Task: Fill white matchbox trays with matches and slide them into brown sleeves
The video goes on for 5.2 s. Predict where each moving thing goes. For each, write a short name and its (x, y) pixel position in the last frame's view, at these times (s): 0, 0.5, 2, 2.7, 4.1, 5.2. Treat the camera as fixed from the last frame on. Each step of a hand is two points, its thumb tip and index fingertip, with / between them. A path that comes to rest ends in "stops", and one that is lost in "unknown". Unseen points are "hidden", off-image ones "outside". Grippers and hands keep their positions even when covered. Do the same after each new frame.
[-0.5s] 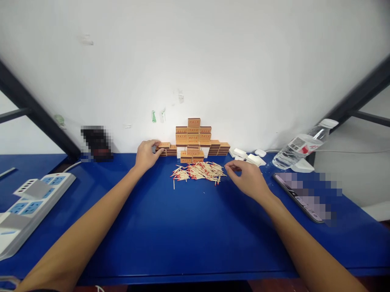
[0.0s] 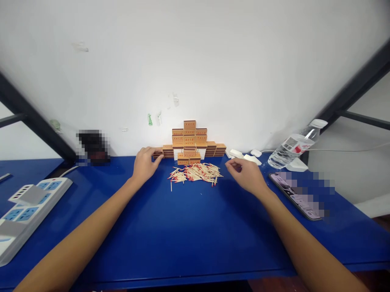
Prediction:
white matchbox tray: (233, 164) (233, 164) (229, 167) (181, 200) stops
small bunch of red-tipped matches: hidden hidden hidden hidden (188, 189) (182, 199)
left hand: (163, 156)/(162, 154) (164, 176)/(163, 178) (169, 184)/(169, 181) (183, 208)/(179, 199) (181, 203)/(179, 195) (182, 204)/(179, 196)
right hand: (228, 165)/(227, 168) (237, 150)/(240, 153) (227, 164)/(233, 166) (195, 181)/(200, 186) (190, 189)/(194, 192) (182, 198)/(184, 201)

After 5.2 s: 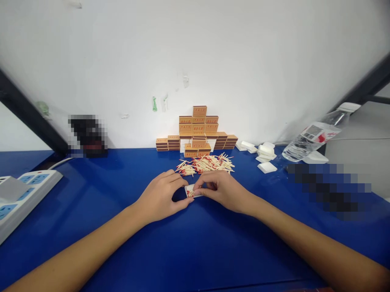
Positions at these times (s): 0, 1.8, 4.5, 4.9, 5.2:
black smartphone: (323, 187) (331, 194) (335, 195) (332, 193) (332, 193)
right hand: (194, 191)/(195, 194) (337, 184)/(335, 189) (336, 182)/(328, 180) (251, 172)/(251, 173) (203, 181)/(200, 181)

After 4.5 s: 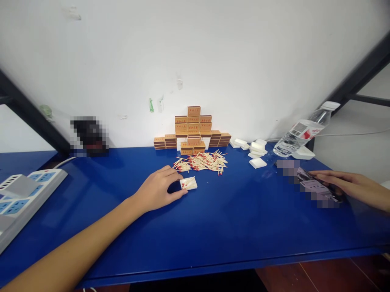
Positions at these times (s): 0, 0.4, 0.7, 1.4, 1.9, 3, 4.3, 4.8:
black smartphone: (317, 187) (309, 184) (309, 184) (309, 184) (309, 184) (309, 184) hidden (309, 182)
right hand: (318, 175)/(312, 174) (240, 167)/(240, 168) (197, 176)/(194, 176) (195, 182)/(195, 183) (195, 183)/(196, 186) (195, 185)/(192, 186) unknown

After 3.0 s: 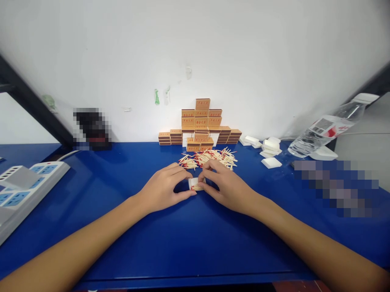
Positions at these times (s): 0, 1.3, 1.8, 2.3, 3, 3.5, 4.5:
black smartphone: (335, 187) hidden (329, 185) (327, 183) (324, 181) stops
small bunch of red-tipped matches: hidden hidden hidden hidden (190, 165) (196, 172) (195, 183)

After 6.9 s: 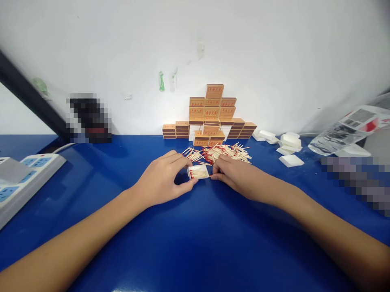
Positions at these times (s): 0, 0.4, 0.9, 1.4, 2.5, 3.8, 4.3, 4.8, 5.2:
white matchbox tray: (199, 172) (202, 176) (201, 178) (201, 177) (198, 172) (199, 179) stops
left hand: (195, 178)/(193, 169) (199, 184)/(196, 175) (200, 185)/(196, 177) (200, 185)/(196, 176) (195, 178)/(192, 169) (198, 186)/(196, 178) stops
right hand: (212, 174)/(216, 177) (214, 169)/(218, 171) (212, 173)/(213, 176) (211, 176)/(216, 180) (208, 161)/(211, 166) (201, 179)/(203, 182) (204, 174)/(205, 180) (205, 177)/(206, 179) (203, 179)/(205, 181)

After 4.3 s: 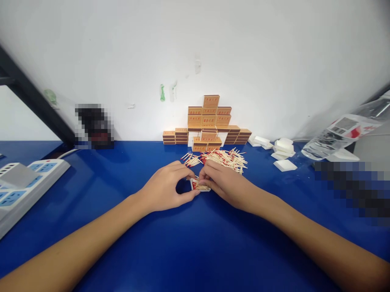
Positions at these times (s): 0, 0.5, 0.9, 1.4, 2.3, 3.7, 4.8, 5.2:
right hand: (202, 179)/(204, 185) (203, 182)/(204, 184) (202, 184)/(203, 185) (201, 184)/(204, 185) (205, 182)/(205, 184) (202, 184)/(204, 187) (199, 188)/(199, 191) (201, 186)/(205, 188)

